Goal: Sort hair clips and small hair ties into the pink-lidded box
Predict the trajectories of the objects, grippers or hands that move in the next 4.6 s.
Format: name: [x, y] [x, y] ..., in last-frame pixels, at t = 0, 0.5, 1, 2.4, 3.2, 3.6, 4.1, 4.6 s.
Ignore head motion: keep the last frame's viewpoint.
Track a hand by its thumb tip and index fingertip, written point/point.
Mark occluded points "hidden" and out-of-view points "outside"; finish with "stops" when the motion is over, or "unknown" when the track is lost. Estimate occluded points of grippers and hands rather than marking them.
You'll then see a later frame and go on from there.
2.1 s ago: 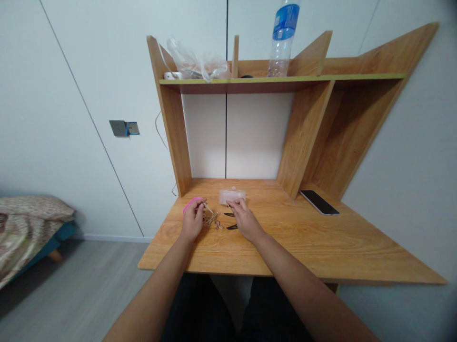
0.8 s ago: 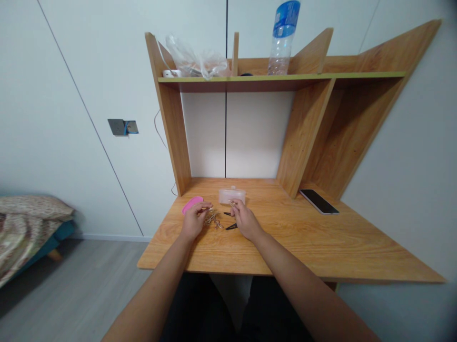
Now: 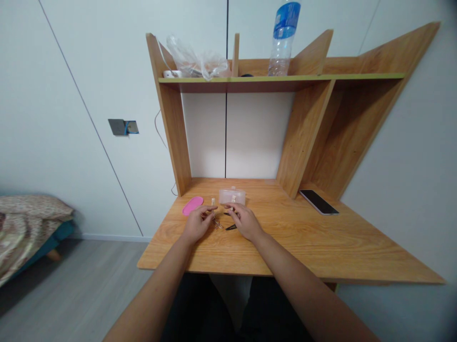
translucent pink-lidded box: [233, 197] [233, 197] [233, 197] [233, 197] [233, 197] [232, 197] [232, 198] [223, 202]
gold hair clip: [213, 203] [212, 206] [213, 206] [223, 215] [222, 216] [216, 207] [210, 203] [212, 202]
gold hair clip: [228, 207] [226, 206] [227, 204] [227, 211] [226, 214] [219, 206] [212, 201] [214, 201]
left hand: [215, 214]/[218, 208] [218, 217]/[219, 213] [219, 218]/[219, 211] [220, 219]/[221, 217] [222, 221]/[222, 222] [214, 214]/[215, 215] [208, 208]/[208, 210] [208, 208]/[209, 208]
right hand: [230, 212]/[224, 206] [228, 216]/[219, 215] [231, 209]/[228, 204] [224, 219]/[224, 207] [223, 221]/[222, 213] [238, 204]/[236, 195] [239, 204]/[240, 195] [233, 211]/[231, 206]

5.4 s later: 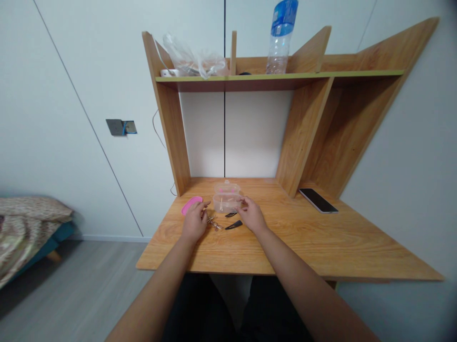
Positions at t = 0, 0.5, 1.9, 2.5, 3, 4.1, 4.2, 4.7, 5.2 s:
ornate gold hair clip: [211, 220] [211, 220] [210, 219] [206, 208] [201, 203] [213, 209] [214, 208] [215, 205] [217, 203]
ornate gold hair clip: [217, 226] [217, 226] [217, 226] [218, 227] [220, 217] [226, 209] stops
left hand: [205, 212]/[211, 203] [205, 214]/[211, 204] [214, 218]/[214, 220] [209, 207]/[210, 212] [204, 206]/[205, 201] [215, 214]/[214, 214] [214, 214]/[216, 215] [218, 217]/[218, 211] [214, 214]/[216, 214]
right hand: [236, 204]/[237, 200] [236, 205]/[236, 200] [239, 205]/[236, 201] [219, 232]/[219, 228] [225, 218]/[224, 219] [227, 213]/[223, 207] [228, 213]/[223, 213] [226, 215]/[222, 208] [224, 217]/[221, 213]

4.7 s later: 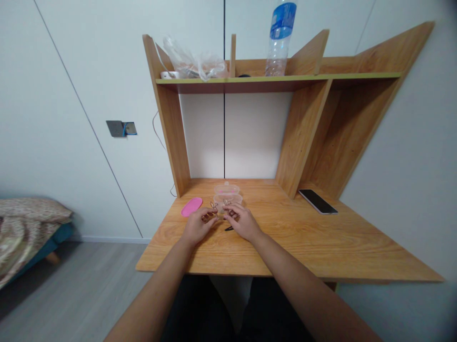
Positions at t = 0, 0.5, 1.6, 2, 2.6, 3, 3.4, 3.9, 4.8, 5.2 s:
ornate gold hair clip: [214, 206] [216, 204] [212, 204] [209, 202] [210, 205] [213, 205] [216, 206] [215, 212] [217, 215] [217, 211]
ornate gold hair clip: [226, 204] [224, 207] [228, 203] [230, 203] [228, 203] [227, 203] [226, 204] [224, 208] [221, 215] [221, 212]
left hand: [218, 218]/[217, 212] [213, 216]/[215, 215] [207, 211]/[212, 202] [208, 209]/[210, 201] [213, 212]/[214, 208] [215, 213]/[217, 211] [216, 214]/[217, 211] [214, 215]/[214, 213] [215, 216]/[215, 211] [214, 214]/[214, 208]
right hand: [225, 216]/[221, 209] [223, 219]/[221, 214] [233, 207]/[228, 199] [234, 206]/[228, 205] [229, 209]/[228, 207] [229, 209]/[228, 208] [227, 211]/[227, 205] [228, 211]/[225, 207] [221, 220]/[218, 214] [222, 217]/[220, 213]

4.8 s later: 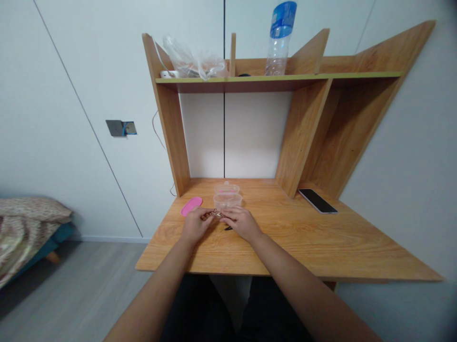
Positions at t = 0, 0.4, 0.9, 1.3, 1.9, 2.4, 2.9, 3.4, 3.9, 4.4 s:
ornate gold hair clip: [217, 215] [217, 211] [228, 197] hidden hidden hidden hidden hidden hidden hidden
ornate gold hair clip: [221, 215] [220, 212] [230, 198] hidden hidden hidden hidden hidden hidden hidden
left hand: [214, 215]/[215, 211] [214, 214]/[214, 208] [212, 213]/[213, 208] [211, 211]/[211, 206] [198, 216]/[202, 216] [214, 217]/[213, 215] [226, 232]/[232, 225] [228, 235]/[223, 223] [223, 229]/[222, 228] [222, 227]/[222, 229]
right hand: [221, 219]/[218, 214] [222, 216]/[219, 212] [233, 201]/[230, 196] [233, 198]/[232, 193] [237, 206]/[240, 217] [232, 212]/[234, 223] [236, 216]/[237, 212] [231, 220]/[235, 225] [229, 223]/[230, 219] [227, 222]/[231, 222]

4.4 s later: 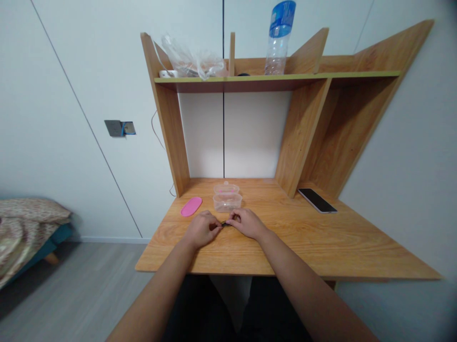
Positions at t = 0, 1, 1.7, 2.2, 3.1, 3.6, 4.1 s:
black snap hair clip: [226, 223] [228, 216] [232, 215] [231, 215] [228, 209] stops
black snap hair clip: [221, 225] [220, 219] [211, 210] [215, 214] [218, 207] [217, 209] [220, 214]
left hand: [222, 227]/[222, 229] [222, 224]/[222, 217] [212, 212]/[214, 211] [217, 216]/[218, 217] [213, 215]/[218, 216] [220, 220]/[222, 218] [216, 218]/[217, 212]
right hand: [227, 222]/[231, 222] [227, 218]/[226, 218] [228, 216]/[226, 215] [225, 219]/[225, 218] [226, 216]/[225, 214] stops

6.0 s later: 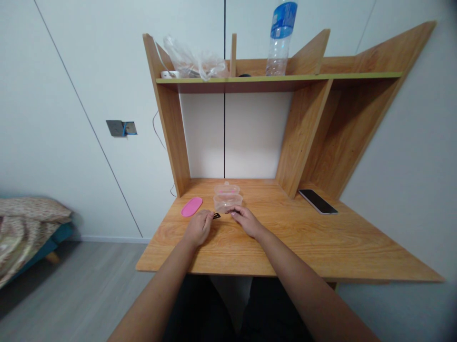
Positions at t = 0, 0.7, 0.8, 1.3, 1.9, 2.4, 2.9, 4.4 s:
black snap hair clip: [216, 216] [216, 213] [216, 212] [216, 216] [220, 209] [215, 209] [216, 206] [224, 219]
left hand: [213, 212]/[213, 224] [212, 211]/[212, 222] [212, 211]/[212, 221] [213, 211]/[210, 222] [215, 213]/[217, 215] [216, 217]/[216, 215] [217, 216]/[207, 216] [224, 229]/[226, 224]
right hand: [228, 211]/[226, 212] [229, 212]/[226, 209] [228, 213]/[226, 209] [227, 216]/[225, 212] [228, 215]/[226, 212] [229, 210]/[226, 209] [228, 213]/[227, 212] [223, 228]/[223, 211]

